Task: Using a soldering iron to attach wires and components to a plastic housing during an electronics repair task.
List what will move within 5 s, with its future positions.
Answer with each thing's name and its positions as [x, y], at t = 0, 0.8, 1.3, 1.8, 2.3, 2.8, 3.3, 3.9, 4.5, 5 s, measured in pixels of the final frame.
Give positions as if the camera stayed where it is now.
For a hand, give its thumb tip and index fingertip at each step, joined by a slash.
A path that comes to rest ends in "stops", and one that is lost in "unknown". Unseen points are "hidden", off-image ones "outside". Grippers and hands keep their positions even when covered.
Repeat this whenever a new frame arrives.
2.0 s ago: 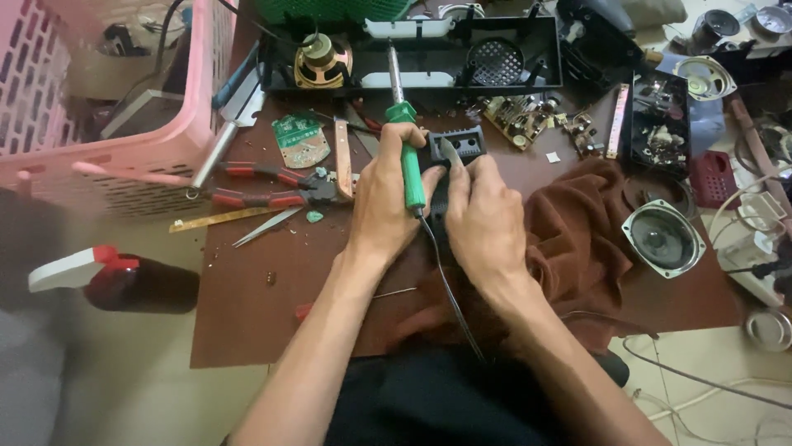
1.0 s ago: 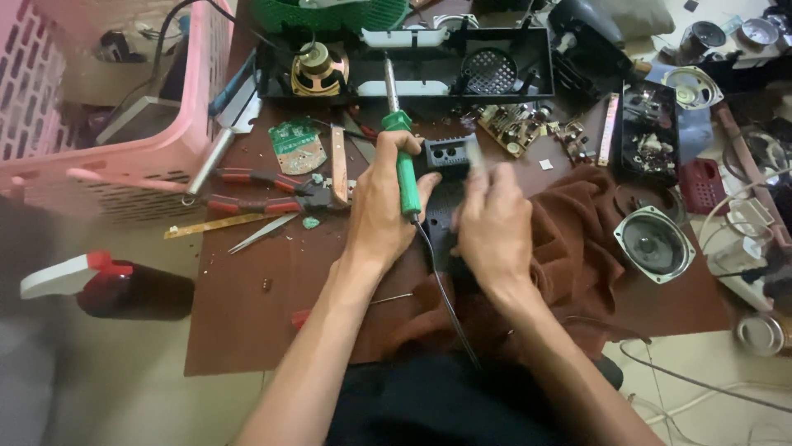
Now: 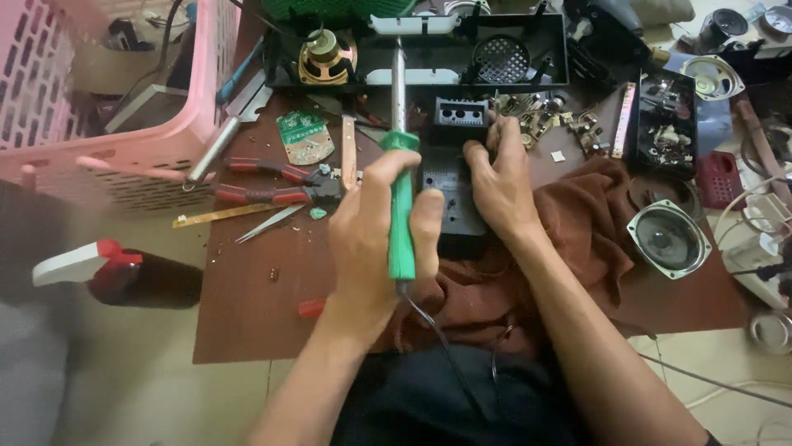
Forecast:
green soldering iron: [401, 159] [434, 214] [435, 219] [439, 221] [443, 214] [442, 217] [448, 216] [447, 218] [379, 134] [393, 97]
flat metal scraping tool: [497, 118] [493, 113] [492, 113] [493, 111] [504, 110] [515, 123] [517, 124] [517, 124] [518, 105] [469, 124]
left hand: [429, 192]/[418, 152] [450, 239]/[456, 220] [464, 249]/[457, 224] [460, 240]/[463, 224] [461, 234]/[464, 223] [460, 237]/[462, 223] [466, 231]/[468, 221] [460, 231]/[465, 218] [425, 135]/[419, 117] [446, 135]/[446, 98]
right hand: [475, 145]/[489, 144] [485, 151]/[489, 145] [484, 150]/[489, 143] [484, 147]/[487, 142] [482, 146]/[494, 145] [482, 149]/[503, 150] [481, 149]/[507, 148] [482, 151]/[506, 148] [527, 114]/[514, 137] [470, 130]/[470, 153]

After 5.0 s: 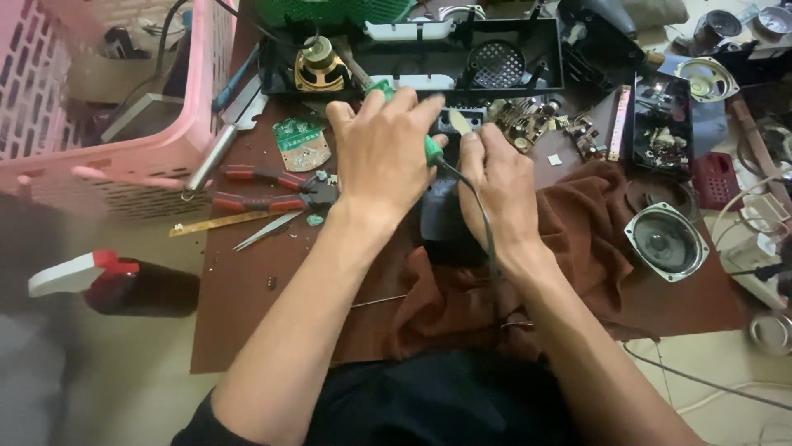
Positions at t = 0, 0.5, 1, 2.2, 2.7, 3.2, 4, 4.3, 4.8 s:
green soldering iron: [389, 102] [374, 114] [370, 120] [395, 151] [447, 188] [449, 222] [451, 227] stops
flat metal scraping tool: [464, 128] [452, 133] [448, 131] [447, 127] [502, 157] [511, 156] stops
black plastic housing with holes: [447, 186] [442, 192] [438, 194] [450, 137] [437, 162] [453, 182] stops
left hand: [442, 138]/[441, 102] [421, 147]/[424, 120] [423, 150]/[420, 136] [432, 161]/[442, 146] [483, 202]/[470, 190] [469, 238]/[468, 227] [474, 241]/[471, 232] stops
right hand: [466, 133]/[466, 157] [455, 137]/[466, 161] [450, 140]/[457, 167] [446, 135]/[449, 158] [525, 132]/[499, 154] [526, 139]/[498, 164] [524, 140]/[504, 163] stops

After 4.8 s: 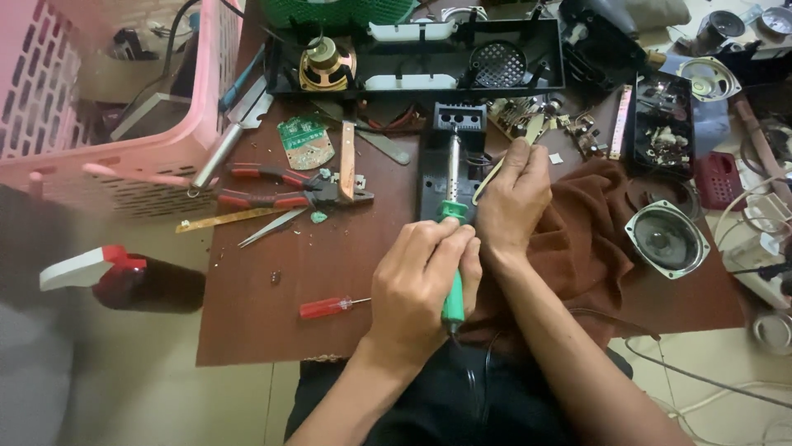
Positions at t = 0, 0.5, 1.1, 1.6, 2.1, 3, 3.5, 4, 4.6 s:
green soldering iron: [453, 224] [394, 167] [383, 180] [394, 182] [423, 194] [444, 220] [445, 223] [443, 222] [449, 216]
flat metal scraping tool: [510, 155] [508, 124] [447, 137] [453, 134] [449, 178] [510, 143] stops
black plastic housing with holes: [452, 180] [451, 181] [438, 181] [439, 163] [444, 163] [445, 178] stops
left hand: [471, 238]/[469, 229] [442, 181]/[434, 160] [432, 181]/[424, 171] [443, 182]/[436, 172] [461, 217]/[441, 206] [467, 239]/[461, 225] [467, 242]/[465, 233] [464, 237]/[463, 233] [468, 228]/[466, 226]
right hand: [525, 141]/[508, 165] [502, 127]/[494, 148] [453, 144]/[457, 180] [455, 138]/[449, 178] [465, 134]/[451, 168] [503, 148]/[500, 165] stops

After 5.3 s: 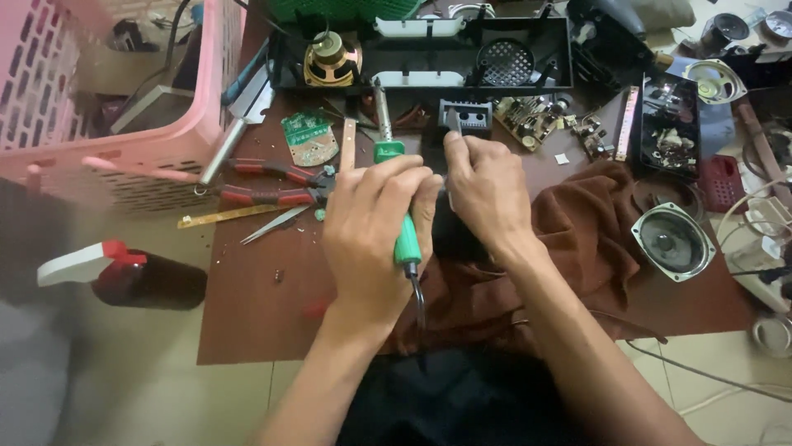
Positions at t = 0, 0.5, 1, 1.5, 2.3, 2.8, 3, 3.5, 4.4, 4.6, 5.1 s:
green soldering iron: [394, 171] [399, 172] [402, 174] [409, 176] [386, 180] [391, 181] [385, 181] [394, 183] [442, 210] [445, 210] [444, 220]
flat metal scraping tool: [454, 130] [466, 131] [471, 158] [471, 150] [457, 144] [448, 141] [445, 140] [466, 136] [505, 127] [514, 127] [515, 129]
black plastic housing with holes: [444, 181] [452, 178] [456, 180] [459, 181] [441, 140] [442, 141] [426, 169] [434, 179] [453, 175] stops
left hand: [434, 174]/[429, 172] [443, 178]/[434, 175] [448, 179]/[438, 176] [451, 181]/[443, 181] [426, 177]/[418, 189] [420, 186]/[412, 184] [414, 182]/[408, 185] [422, 188]/[414, 189] [473, 231]/[457, 213] [475, 229]/[460, 212] [463, 238]/[458, 225]
right hand: [452, 132]/[470, 184] [466, 134]/[464, 190] [475, 144]/[444, 171] [470, 141]/[443, 173] [410, 175]/[414, 197] [422, 166]/[422, 192] [436, 149]/[442, 182] [459, 142]/[449, 165] [477, 141]/[473, 124] [486, 149]/[481, 129] [488, 144]/[486, 113]

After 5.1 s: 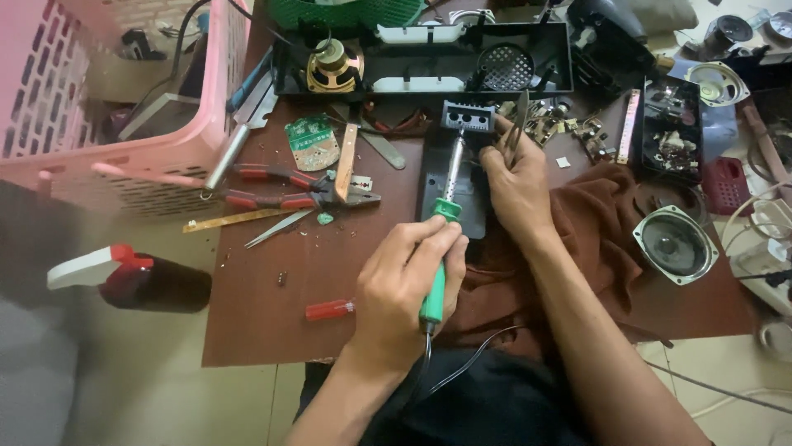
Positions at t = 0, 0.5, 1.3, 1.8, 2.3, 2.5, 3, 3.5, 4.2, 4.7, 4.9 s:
green soldering iron: [444, 222] [449, 217] [447, 221] [456, 213] [458, 222] [457, 223] [456, 225] [456, 222] [372, 124] [369, 133] [373, 134]
flat metal scraping tool: [516, 131] [513, 131] [517, 131] [516, 131] [513, 131] [513, 132] [512, 130] [513, 131] [530, 118] [468, 155] [452, 168]
black plastic housing with holes: [457, 178] [456, 178] [459, 178] [459, 177] [460, 176] [459, 177] [457, 177] [458, 176] [454, 212] stops
left hand: [463, 240]/[458, 227] [467, 231]/[462, 221] [467, 246]/[463, 232] [478, 233]/[472, 221] [482, 242]/[478, 232] [479, 243]/[474, 233] [476, 242]/[471, 234] [479, 239]/[472, 233] [410, 176]/[417, 115] [433, 179]/[415, 142] [438, 177]/[417, 141]
right hand: [489, 147]/[487, 117] [488, 147]/[485, 118] [489, 148]/[484, 148] [489, 145]/[490, 116] [491, 145]/[487, 115] [490, 146]/[486, 115] [488, 145]/[488, 115] [488, 146]/[490, 116] [508, 131]/[534, 158] [465, 166]/[473, 192] [448, 171]/[457, 214]

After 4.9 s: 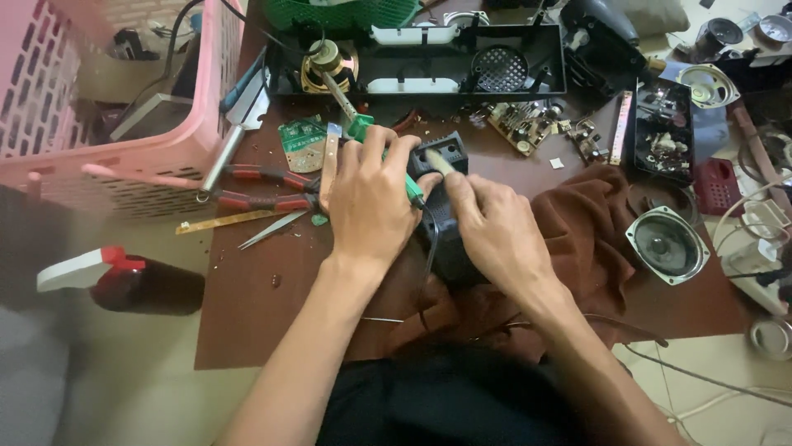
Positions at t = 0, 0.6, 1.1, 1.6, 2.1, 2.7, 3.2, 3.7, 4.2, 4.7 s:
flat metal scraping tool: [447, 170] [484, 166] [449, 172] [459, 169] [454, 175] [461, 170] [450, 173] [449, 172] [433, 178] [466, 167]
right hand: [443, 173]/[452, 216] [478, 175]/[467, 209] [442, 182]/[456, 206] [452, 182]/[464, 206] [444, 189]/[459, 210] [452, 180]/[464, 206] [442, 182]/[458, 208] [446, 180]/[452, 206] [430, 189]/[448, 216] [456, 177]/[463, 209]

